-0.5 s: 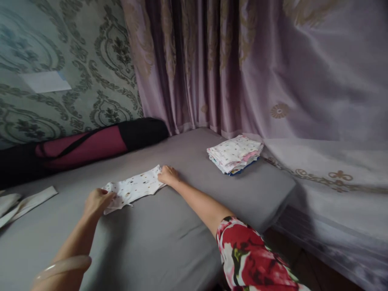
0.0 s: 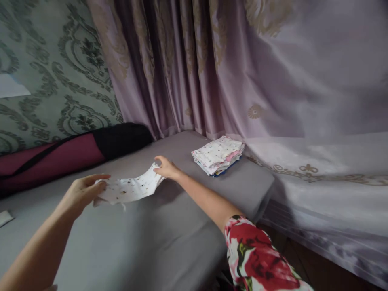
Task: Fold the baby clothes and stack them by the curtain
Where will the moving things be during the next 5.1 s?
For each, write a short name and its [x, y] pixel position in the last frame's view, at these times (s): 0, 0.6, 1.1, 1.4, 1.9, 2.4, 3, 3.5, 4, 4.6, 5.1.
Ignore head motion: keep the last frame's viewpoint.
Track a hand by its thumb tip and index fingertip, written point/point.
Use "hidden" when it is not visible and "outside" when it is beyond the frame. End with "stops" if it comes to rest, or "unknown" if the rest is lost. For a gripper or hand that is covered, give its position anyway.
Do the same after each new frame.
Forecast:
white dotted baby garment: [130, 188] [209, 142] [220, 144] [217, 147] [217, 149] [220, 149] stops
cream baby garment: [5, 217] [5, 217] [5, 217] [5, 217] [5, 217] [5, 217] [5, 217] [5, 217] [5, 217] outside outside
left hand: [112, 179]/[114, 175] [194, 146]/[190, 138] [212, 150]/[205, 144] [212, 156]/[206, 149] [212, 157]/[208, 152] [174, 175]/[175, 173] [86, 217]/[87, 219] [79, 216]/[80, 220] [74, 215]/[78, 217] outside outside
right hand: [155, 170]/[153, 161] [226, 137]/[220, 133] [235, 135]/[228, 133] [235, 139]/[228, 136] [233, 144]/[229, 139] [207, 150]/[203, 146] [159, 182]/[156, 181] [89, 229]/[84, 224] [80, 233]/[80, 222] stops

